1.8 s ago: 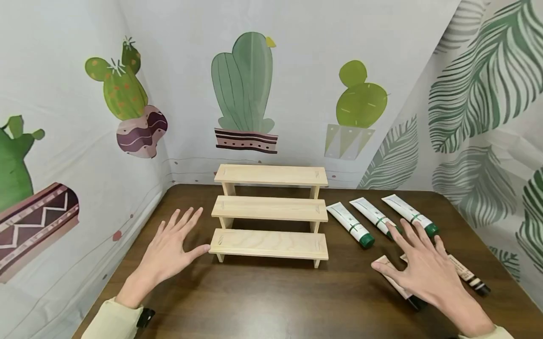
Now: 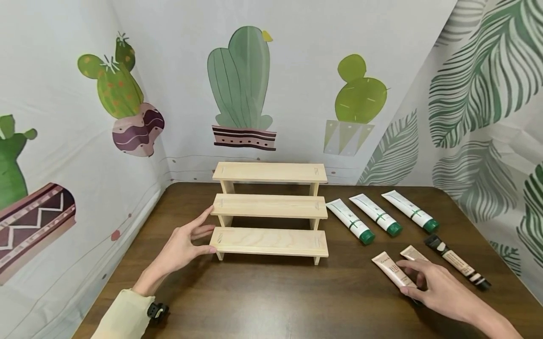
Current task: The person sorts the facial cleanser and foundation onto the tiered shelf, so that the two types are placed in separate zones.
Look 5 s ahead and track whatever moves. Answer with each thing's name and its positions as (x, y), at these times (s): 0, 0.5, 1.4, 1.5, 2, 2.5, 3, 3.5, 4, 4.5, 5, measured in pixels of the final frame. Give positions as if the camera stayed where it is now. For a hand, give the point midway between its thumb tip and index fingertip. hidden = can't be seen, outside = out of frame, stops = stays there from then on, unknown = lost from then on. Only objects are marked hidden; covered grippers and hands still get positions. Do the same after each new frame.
beige BB cream tube with black cap: (397, 276) (396, 275) (393, 274) (393, 274) (391, 273) (392, 275) (389, 273) (380, 266) (373, 258) (358, 241) (345, 225)
right hand: (398, 277) (397, 276) (394, 272) (394, 272) (392, 272) (392, 273) (390, 266) (382, 260) (375, 252) (363, 236) (349, 222)

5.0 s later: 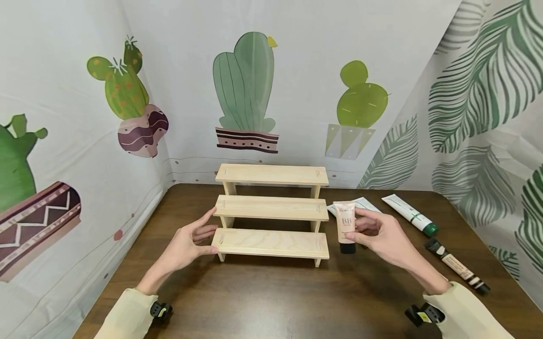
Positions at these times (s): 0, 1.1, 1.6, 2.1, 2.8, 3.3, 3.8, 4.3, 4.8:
beige BB cream tube with black cap: (346, 227) (294, 175) (275, 161) (256, 154) (241, 151) (236, 152) stops
right hand: (350, 224) (295, 172) (275, 158) (257, 151) (241, 149) (236, 150) stops

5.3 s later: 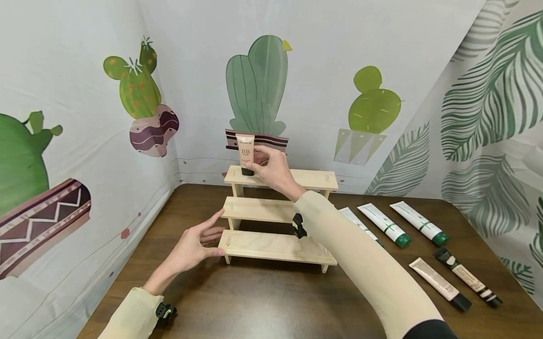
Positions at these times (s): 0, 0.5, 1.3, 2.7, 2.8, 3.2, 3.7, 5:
right hand: (248, 156) (254, 159) (289, 178) (381, 248) (388, 252) (416, 263) (443, 276) (437, 282)

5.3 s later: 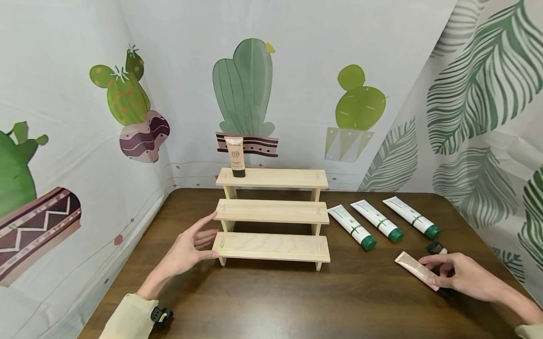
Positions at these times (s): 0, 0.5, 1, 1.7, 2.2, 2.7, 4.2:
beige BB cream tube with black cap: (423, 273) (421, 272) (421, 274) (416, 268) (409, 261) (392, 252) (340, 200)
right hand: (426, 272) (426, 272) (423, 274) (418, 266) (411, 260) (396, 250) (346, 201)

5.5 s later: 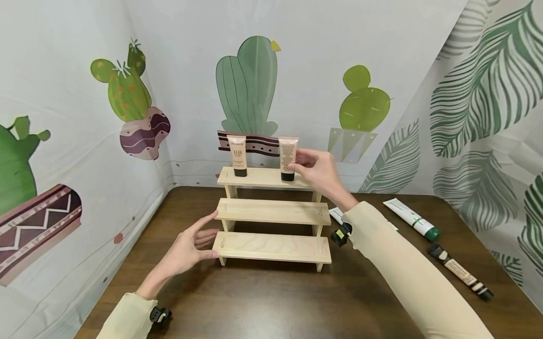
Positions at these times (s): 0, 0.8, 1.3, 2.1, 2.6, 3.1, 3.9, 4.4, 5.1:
beige BB cream tube with black cap: (288, 158) (276, 157) stops
right hand: (290, 159) (278, 158) (278, 159) (277, 162) (276, 162) (276, 162) (277, 164) (287, 168) (318, 190)

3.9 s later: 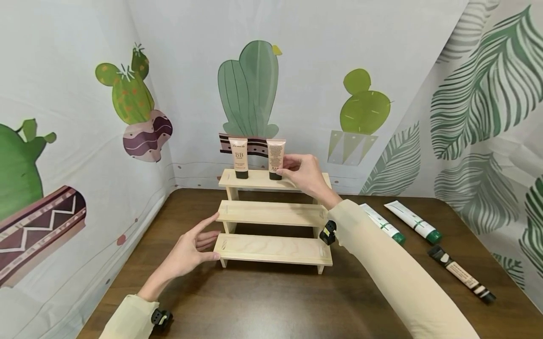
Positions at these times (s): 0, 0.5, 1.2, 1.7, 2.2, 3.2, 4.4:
right hand: (278, 166) (288, 170) (319, 192) (347, 215) (376, 237) (450, 264) (469, 276)

